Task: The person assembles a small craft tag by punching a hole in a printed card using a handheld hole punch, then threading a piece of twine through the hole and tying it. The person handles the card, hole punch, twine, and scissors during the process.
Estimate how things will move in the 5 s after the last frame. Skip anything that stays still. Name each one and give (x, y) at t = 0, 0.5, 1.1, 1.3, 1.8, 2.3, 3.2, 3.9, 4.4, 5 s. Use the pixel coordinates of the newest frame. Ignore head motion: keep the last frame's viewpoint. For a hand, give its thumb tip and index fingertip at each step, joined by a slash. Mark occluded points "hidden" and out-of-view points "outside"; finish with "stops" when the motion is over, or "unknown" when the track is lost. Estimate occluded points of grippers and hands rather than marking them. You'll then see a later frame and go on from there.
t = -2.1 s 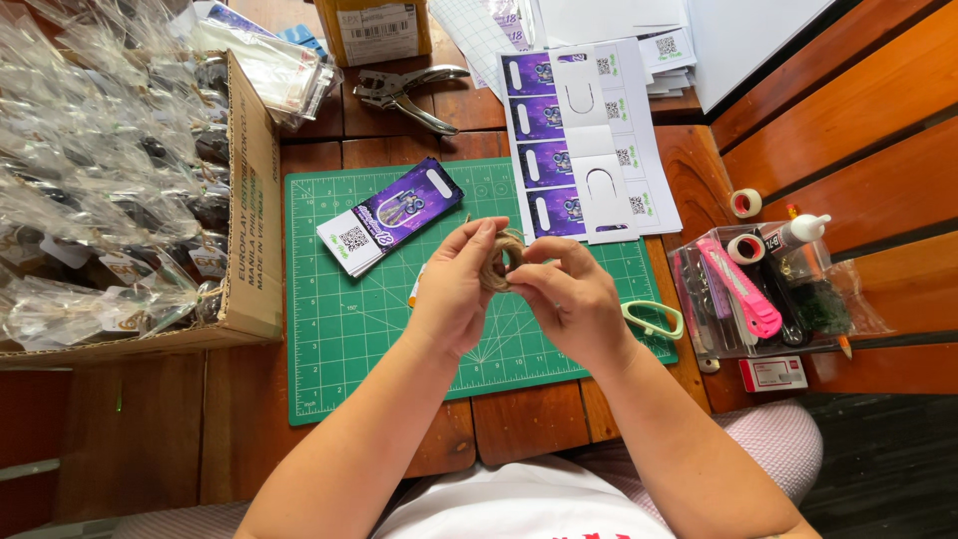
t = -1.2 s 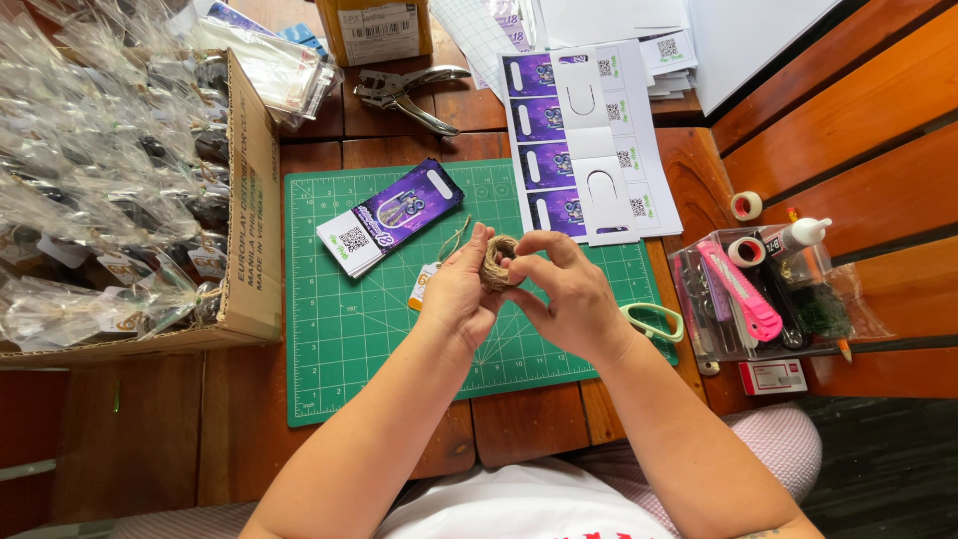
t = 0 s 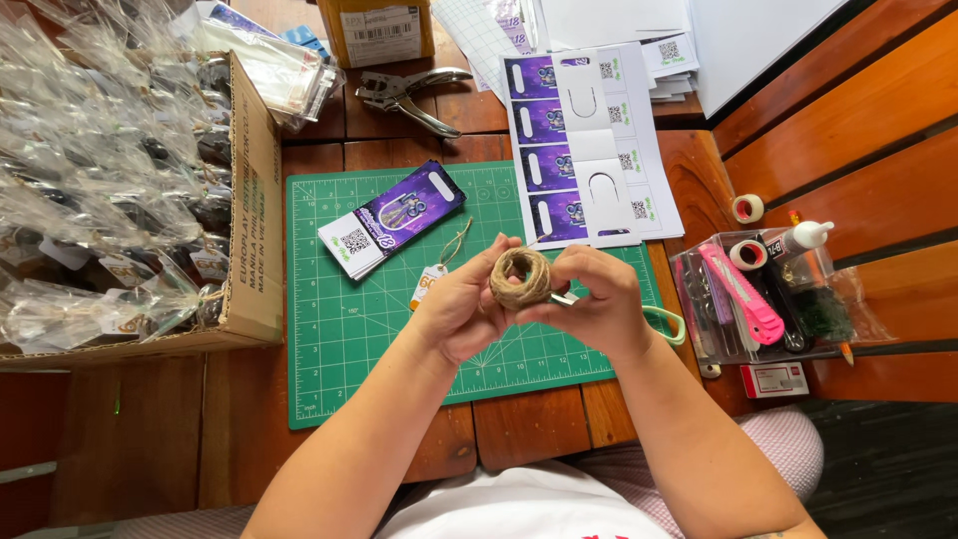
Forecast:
roll of brown jute twine: (521, 279) (506, 243) (516, 242) (524, 236) (535, 239) (544, 252) hidden (713, 220) stops
small printed tag with twine loop: (427, 286) (427, 286) (427, 286) (427, 286) (427, 286) (427, 286) (443, 285) (453, 246) (453, 236) (463, 231)
left hand: (508, 235)/(521, 242) (472, 213)/(486, 221) (483, 224)/(495, 219) (503, 231)/(501, 216) (509, 239)/(513, 215) (513, 244)/(527, 217) (446, 280)/(427, 257) (458, 244)/(455, 244) (454, 234)/(456, 235) (469, 241)/(468, 225)
right hand: (515, 308)/(551, 291) (520, 264)/(520, 268) (527, 267)/(529, 269) (532, 264)/(527, 268) (531, 270)/(531, 270) (531, 278)/(555, 228) (708, 205)/(714, 190) (514, 239)/(512, 235) (470, 227)/(469, 224) (486, 211)/(486, 209)

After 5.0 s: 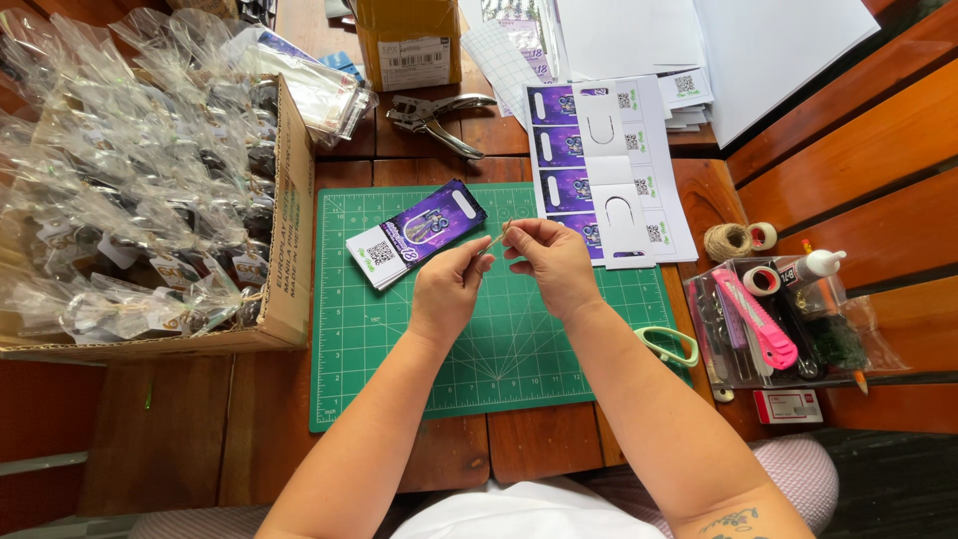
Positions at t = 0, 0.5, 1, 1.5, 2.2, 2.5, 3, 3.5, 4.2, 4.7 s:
small printed tag with twine loop: (491, 244) (497, 247) (500, 247) (485, 292) (500, 265) (508, 251) (516, 270) (655, 200) hidden hidden
left hand: (491, 255)/(491, 240) (501, 264)/(498, 241) (503, 266)/(501, 247) (494, 250)/(498, 247) (508, 247)/(515, 236) (514, 247)/(514, 238) (545, 252)/(548, 245) (622, 168)/(607, 167) (524, 189)/(518, 193) (530, 193)/(524, 194)
right hand: (509, 228)/(508, 226) (513, 224)/(512, 223) (518, 222)/(517, 224) (524, 244)/(514, 226) (505, 231)/(506, 224) (523, 230)/(523, 222) (572, 231)/(569, 222) (575, 204)/(566, 195) (510, 204)/(517, 207) (528, 205)/(534, 205)

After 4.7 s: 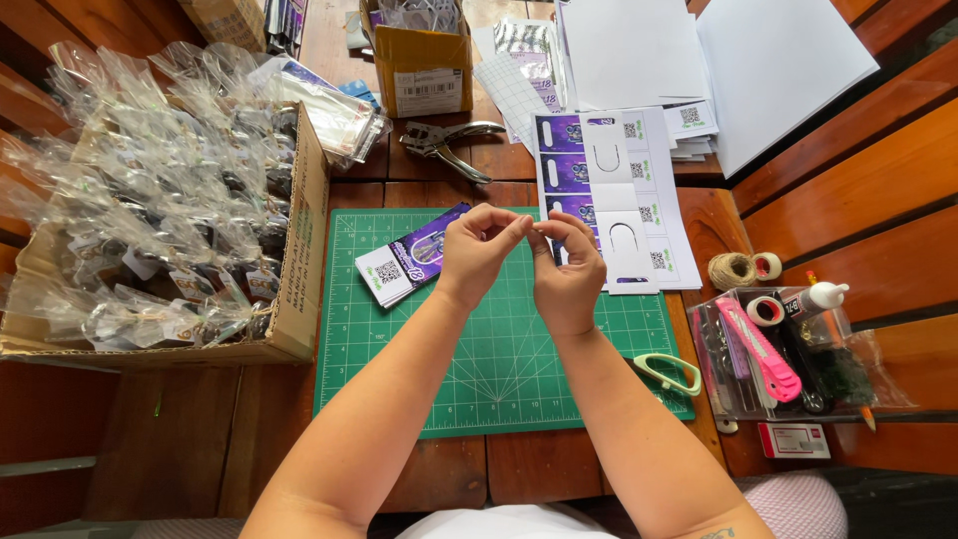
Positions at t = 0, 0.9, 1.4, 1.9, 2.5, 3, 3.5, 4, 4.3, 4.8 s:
small printed tag with twine loop: hidden (514, 290) (516, 286) (501, 296) (504, 301) (527, 290) (524, 272) (520, 255) (534, 295) (506, 306)
left hand: (534, 218)/(527, 219) (526, 277)/(523, 271) (520, 271)/(518, 266) (509, 259)/(502, 250) (522, 276)/(513, 263) (525, 270)/(522, 238) (526, 249)/(523, 238) (519, 257)/(514, 251) (514, 261)/(528, 259) (523, 274)/(516, 272)
right hand: (531, 230)/(537, 229) (524, 272)/(532, 263) (520, 260)/(523, 258) (515, 258)/(513, 257) (517, 262)/(515, 257) (540, 239)/(532, 245) (525, 245)/(523, 247) (528, 240)/(524, 243) (530, 235)/(525, 240) (539, 232)/(533, 235)

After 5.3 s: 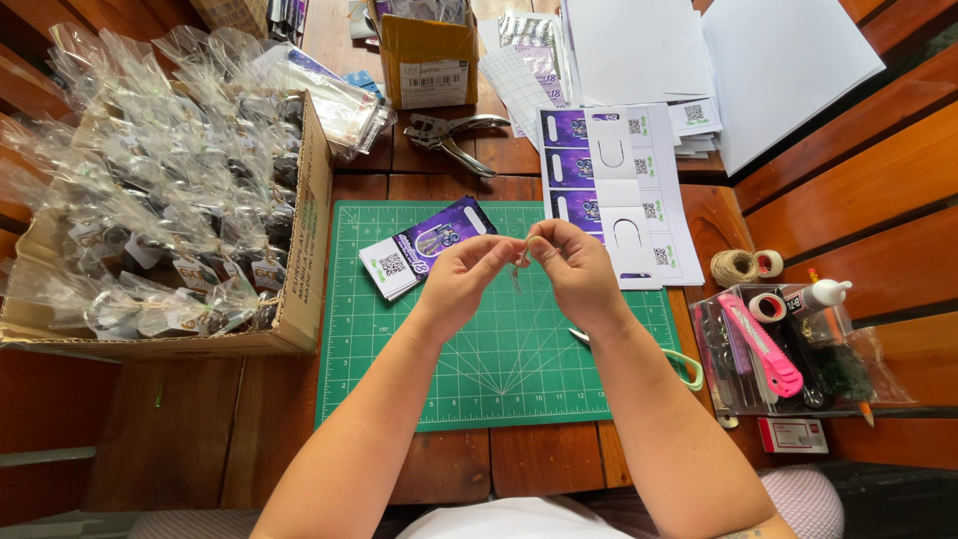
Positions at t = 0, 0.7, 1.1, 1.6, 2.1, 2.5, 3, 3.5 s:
small printed tag with twine loop: (516, 275) (506, 284) (504, 284) (508, 293) (512, 303) (515, 311) (522, 291) (491, 222)
scissors with pale green handles: (677, 367) (677, 367) (677, 367) (677, 367) (677, 367) (677, 367) (638, 369) (647, 380)
left hand: (519, 250)/(531, 246) (521, 258)/(525, 256) (519, 256)/(523, 251) (521, 262)/(520, 270) (527, 270)/(526, 281) (527, 269)/(529, 278) (513, 253)/(517, 241) (490, 187)/(496, 179)
right hand: (532, 235)/(526, 241) (533, 233)/(522, 239) (521, 238)/(521, 238) (524, 235)/(516, 241) (535, 238)/(532, 248) (529, 235)/(527, 243) (639, 391)/(644, 357) (650, 404)/(641, 364)

